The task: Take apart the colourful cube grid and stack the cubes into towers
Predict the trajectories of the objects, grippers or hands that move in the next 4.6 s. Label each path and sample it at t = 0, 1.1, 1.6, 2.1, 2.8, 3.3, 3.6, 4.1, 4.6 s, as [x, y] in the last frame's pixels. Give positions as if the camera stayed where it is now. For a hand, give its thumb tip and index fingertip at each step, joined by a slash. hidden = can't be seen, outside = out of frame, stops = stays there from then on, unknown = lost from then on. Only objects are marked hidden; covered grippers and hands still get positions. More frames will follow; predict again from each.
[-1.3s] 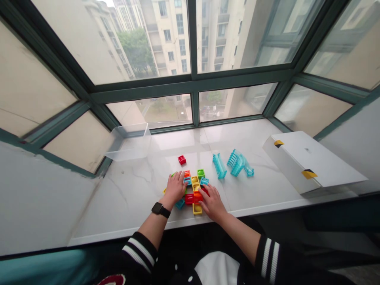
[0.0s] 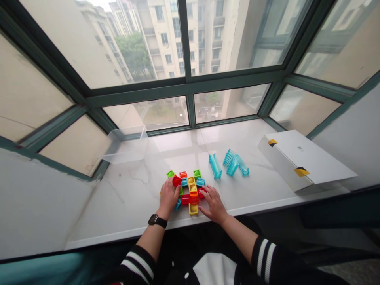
red cube: [177, 181] [171, 186] [167, 184] [164, 189] [163, 192] [151, 193] [145, 196] stops
colourful cube grid: [186, 192] [186, 192] [170, 198] [165, 197] [163, 197] [152, 199] [146, 201] stops
left hand: [178, 185]/[174, 176] [169, 193]/[166, 182] [167, 195]/[165, 183] [164, 198]/[166, 190] [181, 206]/[183, 196] [166, 207]/[166, 199] [161, 207]/[159, 199] [164, 208]/[160, 204] [191, 206]/[190, 198]
right hand: [200, 206]/[199, 191] [191, 208]/[187, 194] [183, 211]/[182, 196] [180, 209]/[175, 194] [210, 206]/[206, 197] [210, 206]/[207, 200] stops

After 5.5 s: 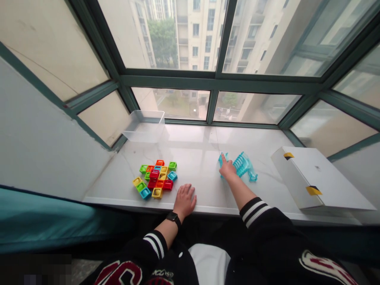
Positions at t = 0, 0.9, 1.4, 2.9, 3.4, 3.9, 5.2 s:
stack of straight teal tracks: [223, 163] [207, 183] [207, 185] [200, 183] stops
stack of curved teal tracks: [242, 164] [242, 164] [242, 164] hidden [225, 167] [199, 182] [198, 177]
right hand: [221, 168]/[223, 156] [209, 188]/[210, 174] [216, 187]/[218, 176] unknown

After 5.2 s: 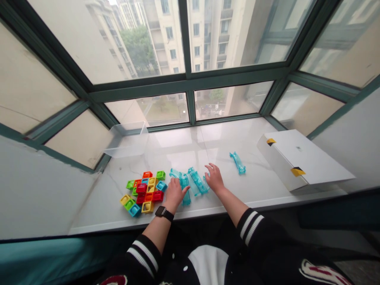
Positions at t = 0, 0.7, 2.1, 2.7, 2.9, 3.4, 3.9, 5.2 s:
single teal track: [238, 163] [224, 166] [198, 167] [202, 172] [201, 171] hidden hidden hidden
left hand: [190, 184]/[181, 182] [186, 186]/[179, 174] [185, 179]/[184, 170] [185, 176]/[177, 167] [185, 173]/[178, 165] [189, 176]/[186, 173] [189, 202]/[183, 186] [179, 200]/[175, 189]
right hand: [208, 173]/[206, 166] [231, 174]/[230, 166] [203, 173]/[203, 173] [203, 180]/[207, 171] [199, 180]/[202, 171] [197, 183]/[198, 176] [197, 184]/[198, 176] [199, 189]/[200, 178]

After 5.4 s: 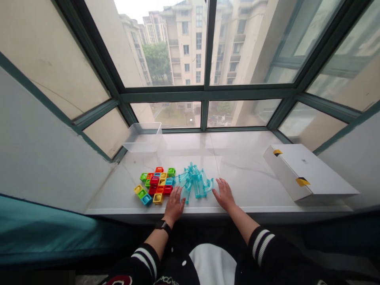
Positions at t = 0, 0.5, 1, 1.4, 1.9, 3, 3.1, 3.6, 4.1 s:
stack of straight teal tracks: [196, 188] [196, 188] [196, 188] [196, 188] [199, 191] [207, 190] stops
left hand: [184, 198]/[182, 187] [183, 197]/[182, 187] [184, 192]/[181, 181] [193, 180]/[190, 168] [197, 181]/[197, 172] [188, 197]/[185, 185] stops
right hand: [215, 190]/[216, 180] [225, 196]/[224, 189] [225, 195]/[225, 187] [206, 187]/[206, 178] [206, 188]/[206, 181] [201, 168]/[198, 165] [199, 168]/[196, 167] [198, 170]/[197, 166] [202, 166]/[201, 167]

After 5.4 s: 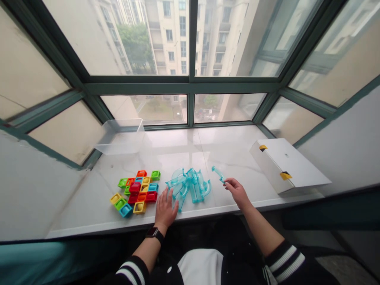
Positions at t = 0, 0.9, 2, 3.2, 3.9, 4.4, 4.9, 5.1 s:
short curved teal track: [218, 174] [224, 166] stops
long teal track: hidden hidden hidden [183, 199] [200, 195] [208, 183] [239, 166] [236, 167]
left hand: [175, 201]/[173, 189] [175, 200]/[172, 188] [175, 200]/[172, 189] [184, 206]/[183, 193] [202, 197]/[197, 190] [214, 197]/[209, 192] [197, 189]/[196, 186] [190, 191]/[190, 189]
right hand: [226, 183]/[225, 182] [227, 175]/[224, 174] [227, 176]/[224, 171] [204, 190]/[201, 190] [207, 199]/[204, 197] [213, 197]/[212, 192] [241, 176]/[242, 173] [238, 175]/[239, 172]

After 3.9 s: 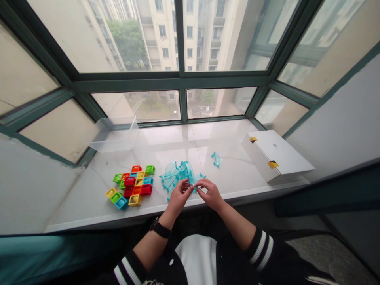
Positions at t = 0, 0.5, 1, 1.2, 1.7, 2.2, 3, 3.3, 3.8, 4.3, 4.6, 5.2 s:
long teal track: [191, 185] [199, 174] [230, 158] [227, 159] stops
curved teal track: [199, 177] [199, 177] [199, 177] [199, 177] [199, 177] [199, 177] [199, 177] [199, 177] [197, 178] [199, 181] [190, 193] [192, 188]
left hand: [193, 187]/[189, 181] [204, 186]/[200, 183] [188, 179]/[188, 178] [181, 182]/[182, 181] [178, 184]/[178, 184] [178, 186]/[179, 186] [178, 188]/[179, 188] [178, 188]/[179, 189] [176, 193]/[177, 193] [175, 197]/[175, 194] [183, 195]/[183, 190] [190, 183]/[189, 182]
right hand: [198, 188]/[195, 187] [204, 187]/[203, 182] [232, 167]/[233, 165] [229, 167]/[230, 164] [228, 168]/[229, 164] [228, 167]/[228, 165] [228, 167]/[229, 165] [230, 167]/[232, 164] [201, 185]/[199, 180] [203, 183]/[203, 184] [195, 192]/[194, 191] [196, 191]/[194, 181]

